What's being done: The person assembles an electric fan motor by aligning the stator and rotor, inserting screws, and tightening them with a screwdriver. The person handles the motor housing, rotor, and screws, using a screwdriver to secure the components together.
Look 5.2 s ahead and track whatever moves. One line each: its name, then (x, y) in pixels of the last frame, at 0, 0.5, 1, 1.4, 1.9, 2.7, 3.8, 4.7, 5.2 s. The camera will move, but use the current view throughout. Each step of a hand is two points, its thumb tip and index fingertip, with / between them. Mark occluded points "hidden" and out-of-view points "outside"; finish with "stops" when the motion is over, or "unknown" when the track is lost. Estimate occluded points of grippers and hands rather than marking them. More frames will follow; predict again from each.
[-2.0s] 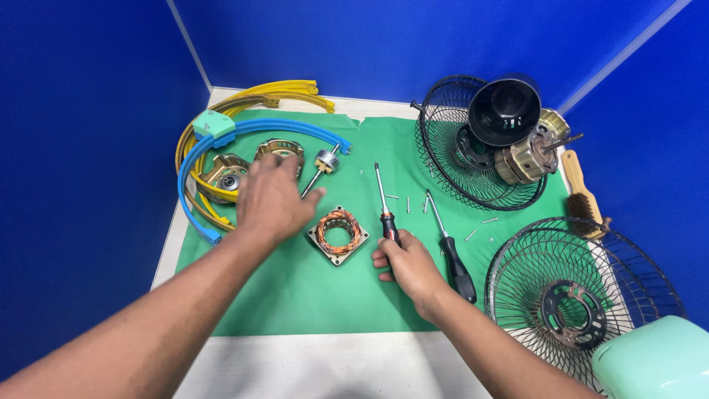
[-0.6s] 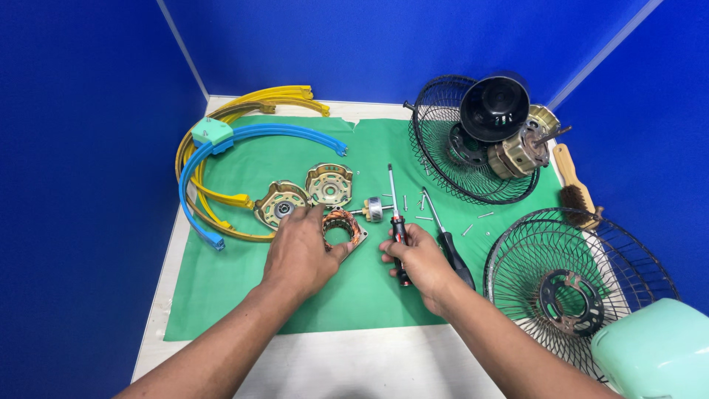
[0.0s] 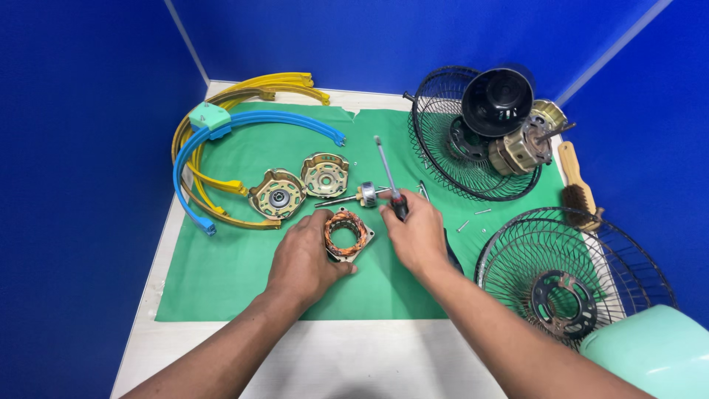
copper-wound motor stator: (346, 235) (347, 230) (346, 230) (349, 238) (353, 249) (351, 234) (352, 227) (360, 221) (363, 221)
rotor with steel shaft: (366, 195) (369, 208) (387, 212) (374, 234) (355, 229) (388, 224) (368, 220) (376, 226) (375, 232)
red and black handled screwdriver: (397, 198) (380, 186) (403, 189) (414, 209) (403, 217) (407, 192) stops
left hand: (352, 273)/(330, 216) (356, 266)/(326, 223) (362, 265)/(320, 214) (369, 207)/(369, 219) (339, 201)/(351, 214) (351, 211)/(320, 193) (366, 255)/(339, 209) (360, 242)/(342, 204) (355, 247)/(346, 194)
right hand: (387, 213)/(387, 202) (366, 212)/(375, 187) (385, 215)/(393, 213) (373, 227)/(372, 227) (387, 230)/(397, 211) (383, 224)/(371, 214) (387, 208)/(380, 213) (386, 232)/(376, 232) (380, 228)/(368, 234)

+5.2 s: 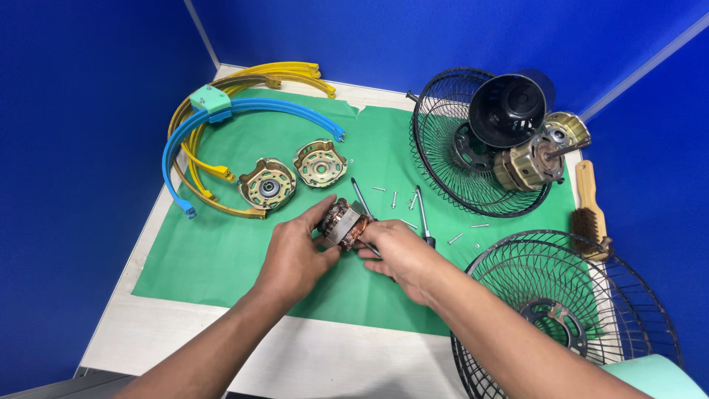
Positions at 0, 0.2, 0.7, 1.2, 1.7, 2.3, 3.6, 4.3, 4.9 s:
copper-wound motor stator: (345, 225) (344, 226) (334, 225) (345, 240) (352, 239) (350, 238) (341, 228) (344, 237) (346, 241)
rotor with steel shaft: (359, 237) (356, 240) (351, 237) (352, 245) (343, 239) (342, 236) (352, 245) (354, 250) (349, 243)
left hand: (332, 251)/(331, 195) (330, 251)/(337, 200) (339, 255)/(326, 203) (342, 272)/(342, 220) (343, 254)/(344, 221) (352, 265)/(345, 222) (347, 252)/(335, 211) (351, 263)/(345, 217) (310, 210)/(311, 182)
right hand: (364, 233)/(352, 238) (353, 254)/(344, 239) (367, 237)/(367, 232) (369, 230)/(360, 248) (364, 222)/(370, 237) (364, 226)/(362, 229) (362, 260)/(355, 252) (365, 230)/(356, 253) (365, 234)/(352, 251)

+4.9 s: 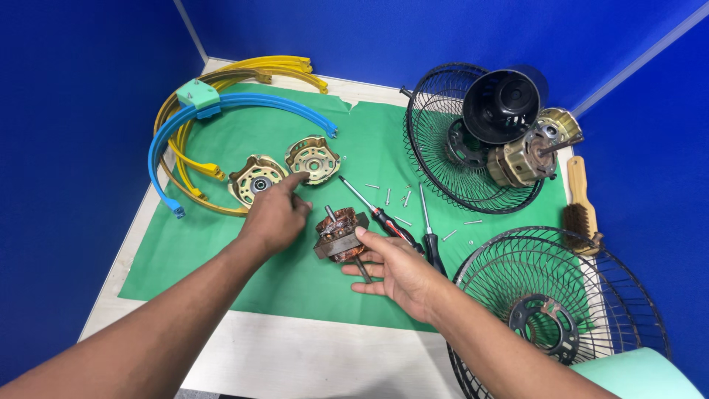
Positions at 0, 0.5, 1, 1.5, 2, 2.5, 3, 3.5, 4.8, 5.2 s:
copper-wound motor stator: (341, 236) (337, 241) (340, 238) (343, 239) (347, 236) (347, 236) (345, 234) (339, 239) (334, 223) (323, 221)
rotor with steel shaft: (345, 238) (337, 240) (342, 240) (345, 241) (350, 238) (349, 238) (347, 235) hidden (348, 248) (334, 225)
brass rear motor cover: (312, 161) (314, 179) (320, 188) (330, 189) (326, 193) (319, 192) (310, 213) (318, 233) (318, 214) (301, 218)
left hand: (304, 205)/(305, 177) (311, 199)/(305, 190) (300, 205)/(288, 186) (309, 196)/(303, 193) (308, 202)/(295, 158) (299, 199)/(294, 171) (304, 236)/(303, 198) (319, 256)/(324, 209) (343, 253)/(326, 200) (328, 228)/(320, 223)
right hand: (360, 228)/(347, 246) (346, 244)/(340, 260) (356, 235)/(342, 254) (360, 235)/(346, 251) (369, 229)/(352, 245) (368, 229)/(351, 243) (363, 227)/(345, 248) (348, 238)/(338, 257) (352, 216)/(340, 242) (358, 218)/(345, 231)

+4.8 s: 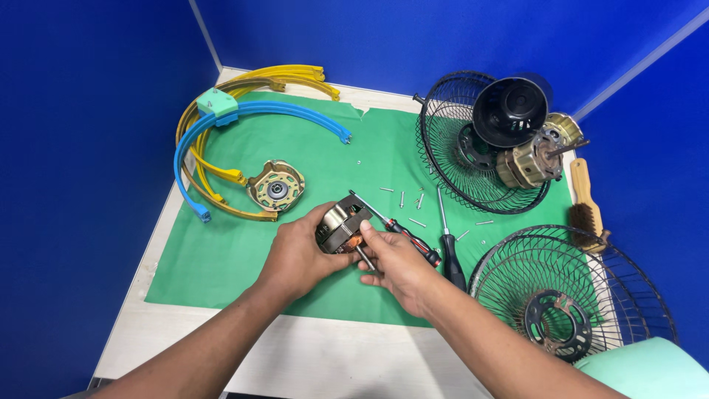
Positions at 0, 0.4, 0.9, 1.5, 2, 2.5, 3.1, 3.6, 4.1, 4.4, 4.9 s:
copper-wound motor stator: (348, 229) (337, 228) (338, 237) (340, 239) (333, 237) (330, 239) (329, 241) (328, 241) (327, 244) (325, 260) (324, 264)
rotor with steel shaft: (362, 254) (348, 231) (341, 236) (345, 237) (336, 235) (334, 238) (331, 240) (330, 239) (332, 241) (347, 220) (345, 225)
brass rear motor cover: (335, 222) (319, 224) (318, 232) (326, 258) (326, 261) (324, 263) (319, 265) stops
brass front motor cover with bearing: (276, 187) (276, 187) (276, 187) (276, 187) (276, 187) (272, 195) (347, 191) (359, 211) (354, 219) (332, 233) (331, 239)
left hand: (358, 259)/(339, 207) (343, 235)/(333, 229) (334, 231)/(337, 240) (337, 228)/(338, 239) (328, 229)/(324, 235) (323, 231)/(319, 234) (320, 234)/(320, 239) (317, 233)/(318, 238) (316, 235)/(312, 238) (314, 238)/(319, 239) (317, 239)/(321, 237)
right hand: (365, 223)/(354, 249) (373, 225)/(358, 238) (342, 257)/(356, 211) (344, 253)/(360, 216) (360, 202)/(343, 195) (331, 202)/(300, 196) (360, 177)/(362, 178) (394, 179)/(387, 187) (369, 186)/(358, 185) (343, 190)/(325, 200) (330, 206)/(329, 204)

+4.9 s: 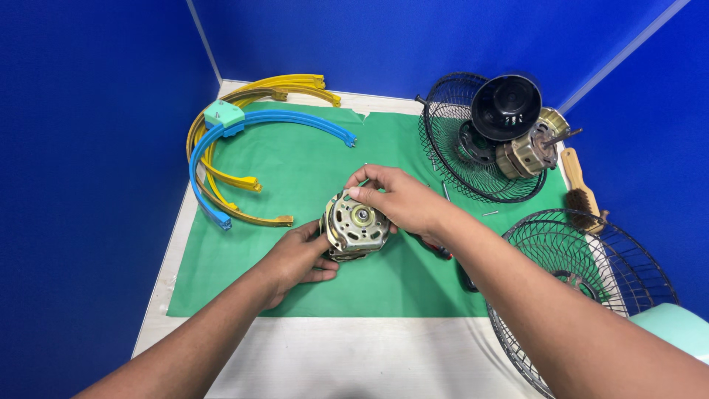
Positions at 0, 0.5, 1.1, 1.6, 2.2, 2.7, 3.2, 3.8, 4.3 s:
left hand: (339, 227)/(339, 229) (323, 214)/(336, 228) (322, 217)/(332, 217) (318, 220)/(327, 226) (322, 229)/(326, 223) (320, 229)/(328, 224) (322, 228)/(324, 222) stops
right hand: (351, 193)/(348, 194) (361, 215)/(353, 187) (363, 243)/(366, 203) (350, 250)/(347, 190) (346, 246)/(372, 203) (348, 245)/(360, 194) (345, 241)/(365, 195) (343, 248)/(367, 195) (348, 260)/(355, 199)

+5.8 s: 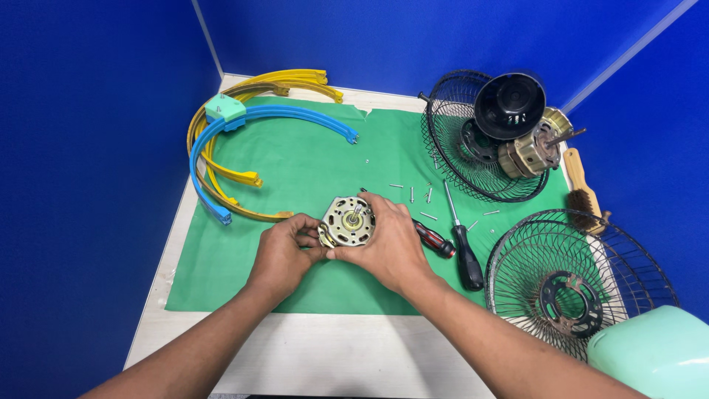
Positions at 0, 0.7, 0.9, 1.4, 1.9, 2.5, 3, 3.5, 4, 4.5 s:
right hand: (332, 260)/(366, 193) (338, 259)/(354, 192) (339, 261)/(362, 201) (334, 262)/(359, 197) (339, 256)/(341, 193) (336, 258)/(354, 200) (347, 254)/(355, 185) (352, 254)/(355, 188) (352, 258)/(340, 193) (349, 257)/(347, 193)

